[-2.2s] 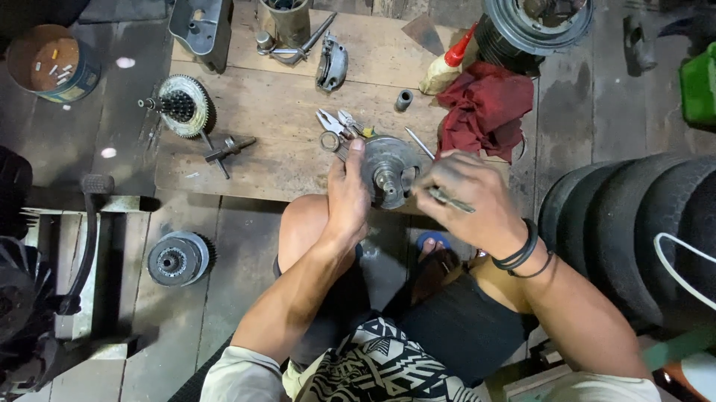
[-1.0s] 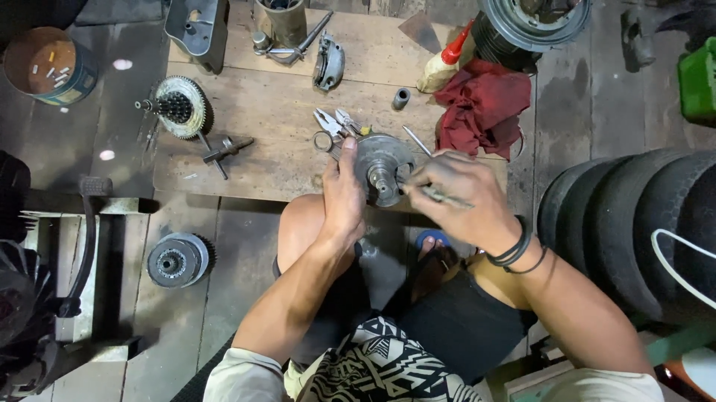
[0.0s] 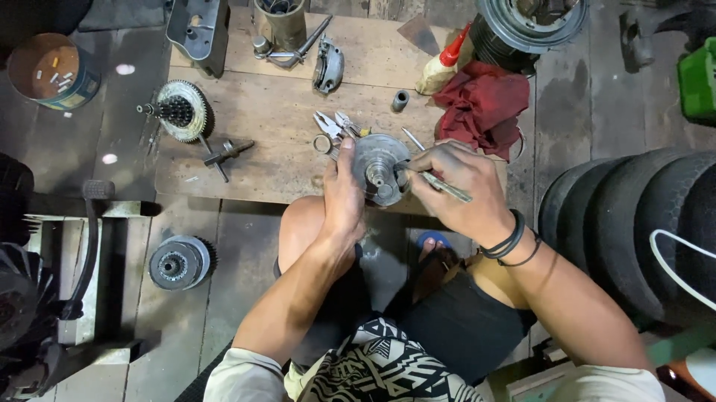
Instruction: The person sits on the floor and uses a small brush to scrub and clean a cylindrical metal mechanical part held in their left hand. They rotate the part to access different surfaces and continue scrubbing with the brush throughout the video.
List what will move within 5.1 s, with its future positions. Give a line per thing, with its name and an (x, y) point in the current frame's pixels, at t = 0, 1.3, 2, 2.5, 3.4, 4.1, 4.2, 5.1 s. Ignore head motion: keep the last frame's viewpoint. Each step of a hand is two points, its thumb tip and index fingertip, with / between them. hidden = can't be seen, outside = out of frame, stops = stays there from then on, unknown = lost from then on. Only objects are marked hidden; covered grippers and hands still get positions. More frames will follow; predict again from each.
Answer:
thin metal-handled brush tool: (441, 185) (441, 187) (439, 192) (437, 197) (439, 197) (440, 203) stops
right hand: (409, 168)/(417, 175) (405, 169)/(423, 181) (408, 181)/(417, 189) (412, 186)/(423, 194) (412, 182)/(426, 192) (408, 190)/(415, 199) (411, 197)/(419, 201) (404, 200)/(413, 204)

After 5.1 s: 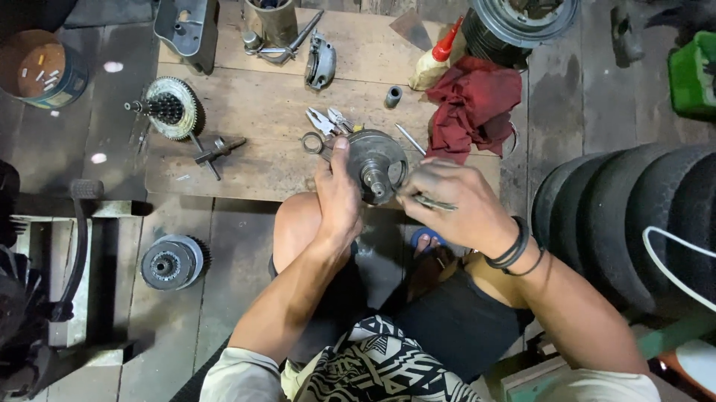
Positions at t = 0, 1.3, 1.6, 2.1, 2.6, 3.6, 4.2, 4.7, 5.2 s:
thin metal-handled brush tool: (428, 201) (423, 197) (429, 194) (433, 185) (427, 188) (459, 179) (431, 193) (426, 193) (432, 173)
left hand: (351, 134)/(356, 133) (342, 133)/(349, 135) (343, 134)/(355, 138) (347, 131)/(353, 136) (351, 130)/(358, 138) (347, 131)/(353, 130) (354, 140)/(355, 132) (352, 137)/(352, 130) (364, 126)/(362, 122)
right hand: (397, 197)/(406, 201) (396, 191)/(402, 198) (401, 184)/(406, 195) (402, 172)/(407, 178) (402, 183)/(407, 189) (424, 178)/(429, 172) (403, 185)/(418, 187) (401, 190)/(416, 189) (411, 179)/(427, 170)

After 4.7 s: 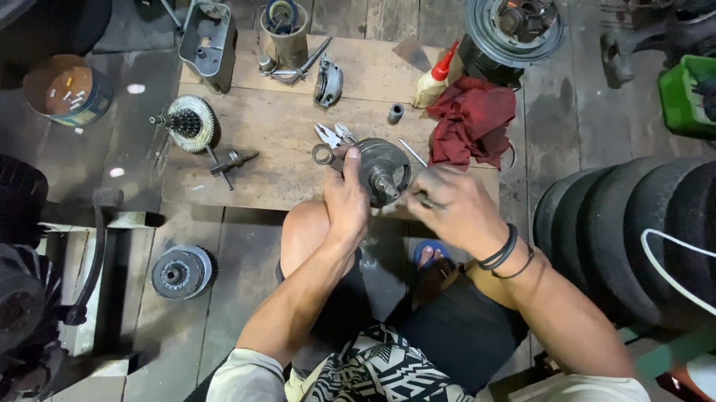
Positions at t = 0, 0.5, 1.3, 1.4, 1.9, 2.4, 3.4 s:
metal crankshaft with connecting rod: (379, 171) (384, 168) (400, 93) (405, 106) (372, 129) (416, 155) (441, 141)
thin metal-handled brush tool: (427, 201) (433, 182) (491, 130) (491, 135) (449, 172) hidden hidden
left hand: (359, 149)/(359, 144) (369, 139)/(368, 136) (335, 52)/(391, 80) (351, 65)/(395, 93) (332, 95)/(369, 120) (381, 106)/(389, 97) (449, 135)/(446, 111)
right hand: (404, 198)/(419, 197) (414, 188)/(428, 180) (480, 131)/(478, 125) (478, 132)/(475, 131) (457, 166)/(446, 158) (407, 204)/(424, 120) (466, 140)/(453, 117)

